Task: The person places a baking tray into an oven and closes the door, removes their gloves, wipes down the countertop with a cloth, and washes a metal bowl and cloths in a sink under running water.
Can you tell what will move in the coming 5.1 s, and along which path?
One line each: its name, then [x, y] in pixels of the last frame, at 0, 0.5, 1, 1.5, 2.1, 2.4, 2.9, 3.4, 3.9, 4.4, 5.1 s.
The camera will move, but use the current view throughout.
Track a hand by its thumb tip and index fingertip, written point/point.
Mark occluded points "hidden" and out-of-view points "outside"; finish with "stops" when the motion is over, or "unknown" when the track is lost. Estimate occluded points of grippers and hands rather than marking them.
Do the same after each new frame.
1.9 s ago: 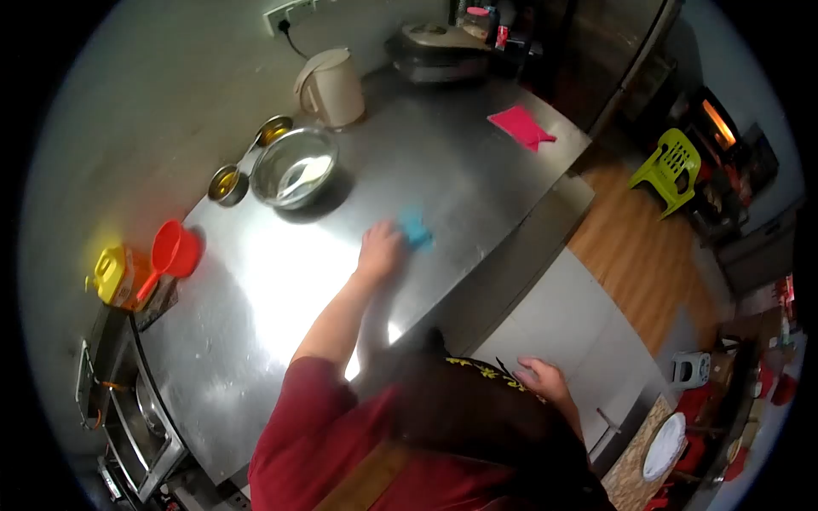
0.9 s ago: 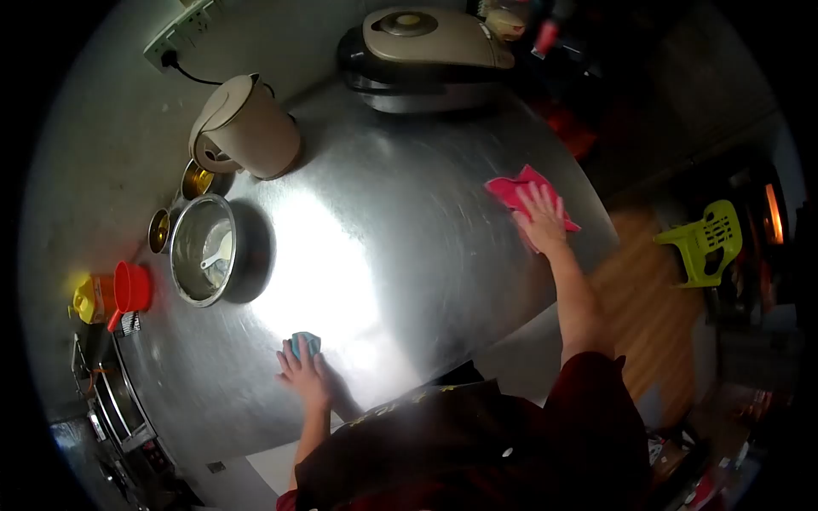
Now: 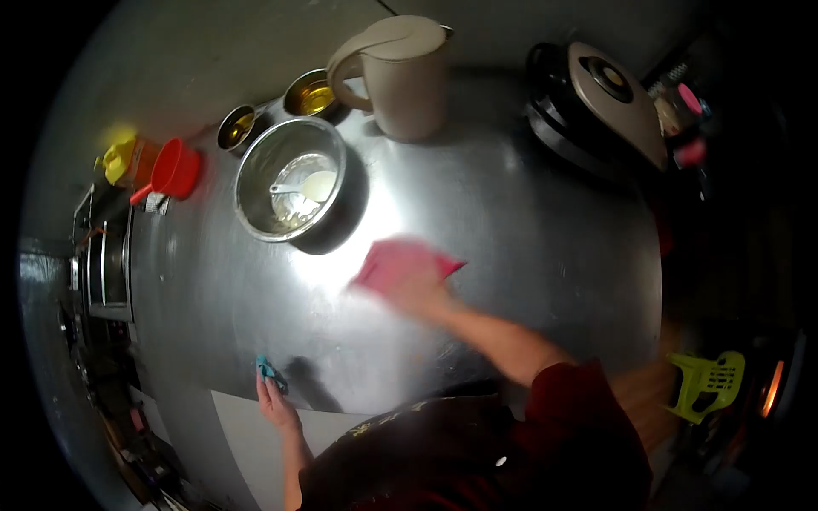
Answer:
blue cloth: [271, 373] [267, 393] [258, 415] [210, 434] [202, 449] [178, 423] [151, 408] [160, 414] [149, 387] [146, 381] [138, 353]
pink cloth: [400, 267] [341, 318] [621, 279] [275, 359] [195, 257] [196, 259] [196, 259] [196, 259] [154, 257] [126, 340] [183, 340]
left hand: [267, 379]/[261, 366] [261, 399]/[258, 388] [248, 421]/[248, 413] [207, 437]/[207, 428] [198, 454]/[201, 447] [176, 429]/[178, 422] [154, 410]/[156, 405] [155, 414]/[161, 410] [145, 387]/[149, 382] [141, 382]/[146, 376] [132, 352]/[137, 345]
right hand: [385, 287]/[382, 267] [347, 332]/[336, 312] [601, 282]/[618, 272] [280, 384]/[268, 359] [179, 267]/[180, 251] [177, 274]/[178, 270] [76, 348]/[73, 346] [142, 328]/[140, 312] [158, 267]/[161, 251] [147, 338]/[145, 333] [225, 343]/[226, 330]

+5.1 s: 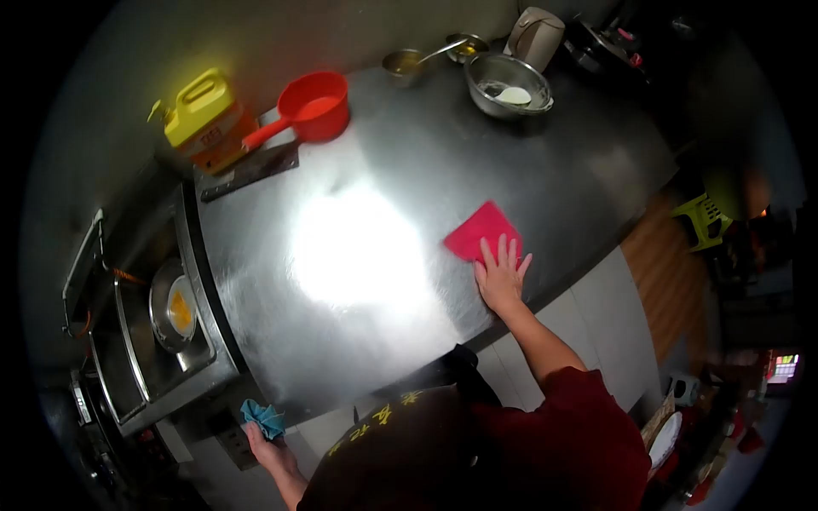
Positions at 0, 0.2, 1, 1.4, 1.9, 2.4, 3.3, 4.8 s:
blue cloth: [263, 418] [310, 328] [356, 301] [383, 285] [382, 251] [576, 130] [353, 262] hidden
pink cloth: [483, 235] [393, 252] [393, 216] [393, 216] [395, 202] [572, 136] [352, 242] [246, 262]
steel mixing bowl with white rice paddle: [507, 87] [507, 87] [462, 100] [288, 242] [232, 313] [232, 298] [219, 334] [131, 388]
left hand: [250, 423]/[250, 411] [305, 339]/[300, 328] [378, 224]/[376, 218] [290, 299]/[299, 296] [254, 362]/[262, 353] [251, 351]/[257, 347] [247, 382]/[251, 372] [140, 418]/[143, 412]
right hand: [467, 272]/[469, 248] [394, 273]/[392, 250] [504, 129]/[497, 131] [378, 254]/[366, 247] [393, 248]/[378, 236] [572, 130]/[581, 127] [373, 273]/[351, 255] [221, 248]/[223, 230]

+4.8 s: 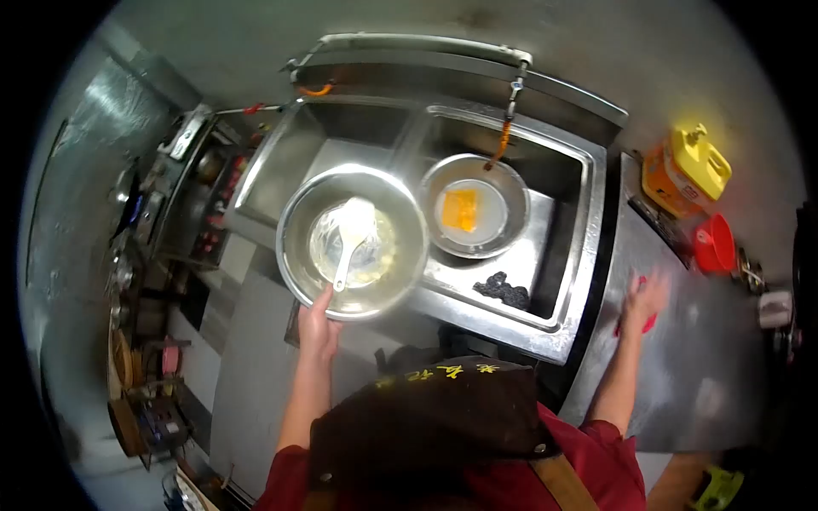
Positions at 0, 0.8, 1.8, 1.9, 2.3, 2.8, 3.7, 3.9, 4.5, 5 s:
pink cloth: [640, 310] [631, 335] stops
steel mixing bowl with white rice paddle: [351, 241] [658, 270] [674, 262] stops
orange plastic dough scraper: [460, 210] [460, 210] [464, 215] [464, 194] [473, 203] [466, 196] [457, 203] [453, 198] [462, 212] [457, 191]
steel wool scourer: [502, 290] [502, 290] [502, 290] [502, 290] [490, 286] [514, 278] [495, 206] [476, 231] [492, 197] [465, 211]
left hand: [328, 287]/[329, 278] [456, 222]/[451, 226] [461, 224]/[459, 222] [468, 206]/[469, 205] [465, 203]/[466, 205] [459, 203]/[460, 200] [449, 206]/[450, 201] [441, 202]/[443, 199] [451, 203]/[469, 207] [455, 202]/[455, 200]
right hand: [633, 274]/[648, 267] [669, 305]/[659, 310] [487, 164]/[490, 161] [470, 189]/[470, 187] [491, 248]/[497, 250] [494, 236]/[503, 230] [485, 215]/[488, 204] [479, 231]/[483, 218] [485, 204]/[488, 198] [472, 209]/[476, 200]

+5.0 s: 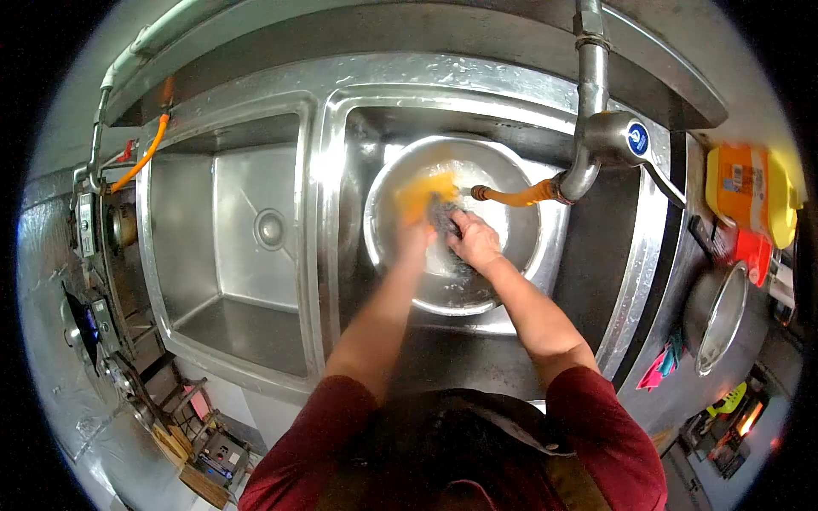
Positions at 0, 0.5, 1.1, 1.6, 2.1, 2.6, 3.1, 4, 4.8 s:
orange plastic dough scraper: [426, 195] [452, 240] [442, 226] [479, 242] [651, 392] stops
steel wool scourer: [444, 216] [485, 199] [491, 211] [482, 225] [473, 238] [486, 215] [400, 210] [395, 230] [448, 179]
left hand: [427, 216]/[424, 206] [437, 248]/[436, 234] [427, 234]/[422, 219] [443, 221]/[452, 222] [383, 260]/[370, 254] [386, 276]/[384, 269] [393, 284]/[392, 274] [379, 260]/[387, 255] [407, 272]/[396, 267]
right hand: [456, 228]/[459, 207] [477, 211]/[477, 198] [480, 235]/[486, 218] [525, 270]/[523, 260] [676, 398]/[682, 395] [482, 227]/[479, 216] [385, 232]/[386, 216] [412, 249]/[409, 236] [443, 210]/[444, 188]

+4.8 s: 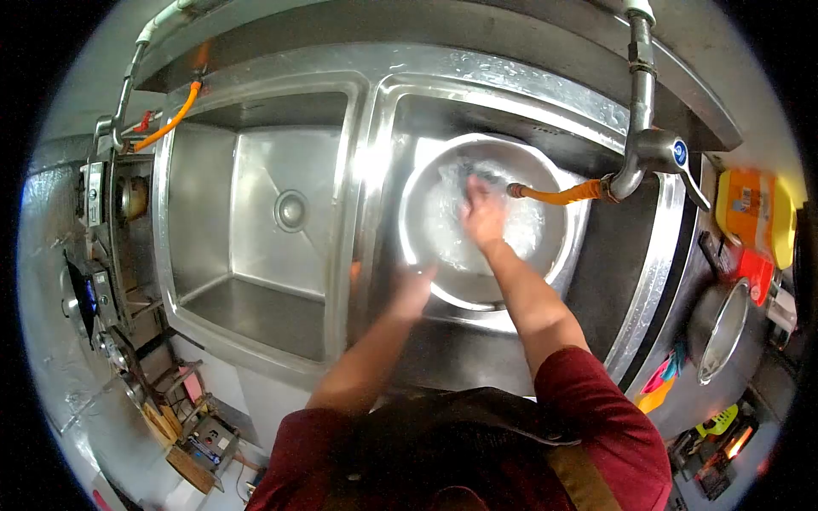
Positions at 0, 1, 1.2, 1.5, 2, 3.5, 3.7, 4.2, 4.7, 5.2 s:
wide steel basin: [487, 221] [496, 229] [498, 226] [472, 229] [492, 223] [503, 236] [513, 236] [510, 242] [503, 243] [492, 236]
steel wool scourer: [478, 176] [550, 163] [486, 179] [452, 196] [487, 287] [513, 172] [509, 250] [493, 210] [524, 235] [534, 313]
left hand: [433, 263]/[421, 258] [452, 297]/[445, 296] [451, 294]/[442, 290] [429, 284]/[421, 273] [434, 256]/[427, 261] [442, 241]/[439, 251] [444, 230]/[443, 240] [431, 241]/[436, 240] [427, 244]/[432, 241] [415, 227]/[414, 226]
right hand: [470, 207]/[474, 185] [533, 174]/[554, 163] [475, 213]/[484, 187] [462, 210]/[452, 196] [496, 297]/[488, 284] [510, 197]/[510, 185] [504, 264]/[509, 247] [516, 195]/[530, 199] [532, 233]/[532, 222] [534, 328]/[532, 314]

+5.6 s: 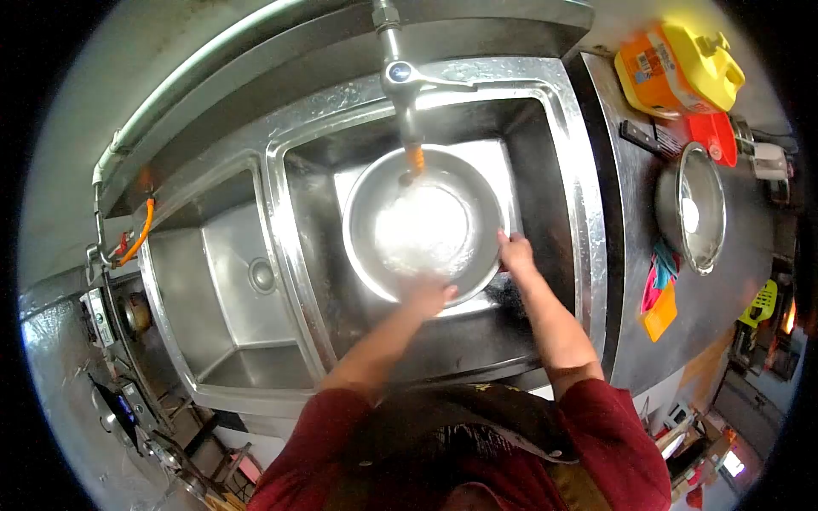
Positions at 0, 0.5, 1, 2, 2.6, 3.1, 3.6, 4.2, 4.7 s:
blue cloth: [665, 266] [665, 266] [665, 266] [393, 212] [416, 191] [416, 208] [416, 224] [424, 236] [417, 217]
pink cloth: [652, 289] [652, 289] [666, 280] [403, 237] [406, 217] [406, 228] [380, 222] [413, 229] [405, 220]
left hand: [451, 291]/[440, 271] [441, 207]/[413, 184] [463, 303]/[460, 283] [387, 217]/[400, 212] [391, 212]/[384, 205] [400, 233]/[391, 226] [394, 224]/[388, 215] [401, 214]/[404, 215] [391, 207]/[389, 203]
right hand: [497, 235]/[514, 233] [475, 256]/[478, 267] [649, 289]/[659, 284] [436, 205]/[441, 172] [433, 204]/[435, 201] [413, 205]/[422, 199] [430, 212]/[428, 207] [422, 197]/[427, 196] [420, 203]/[424, 203]

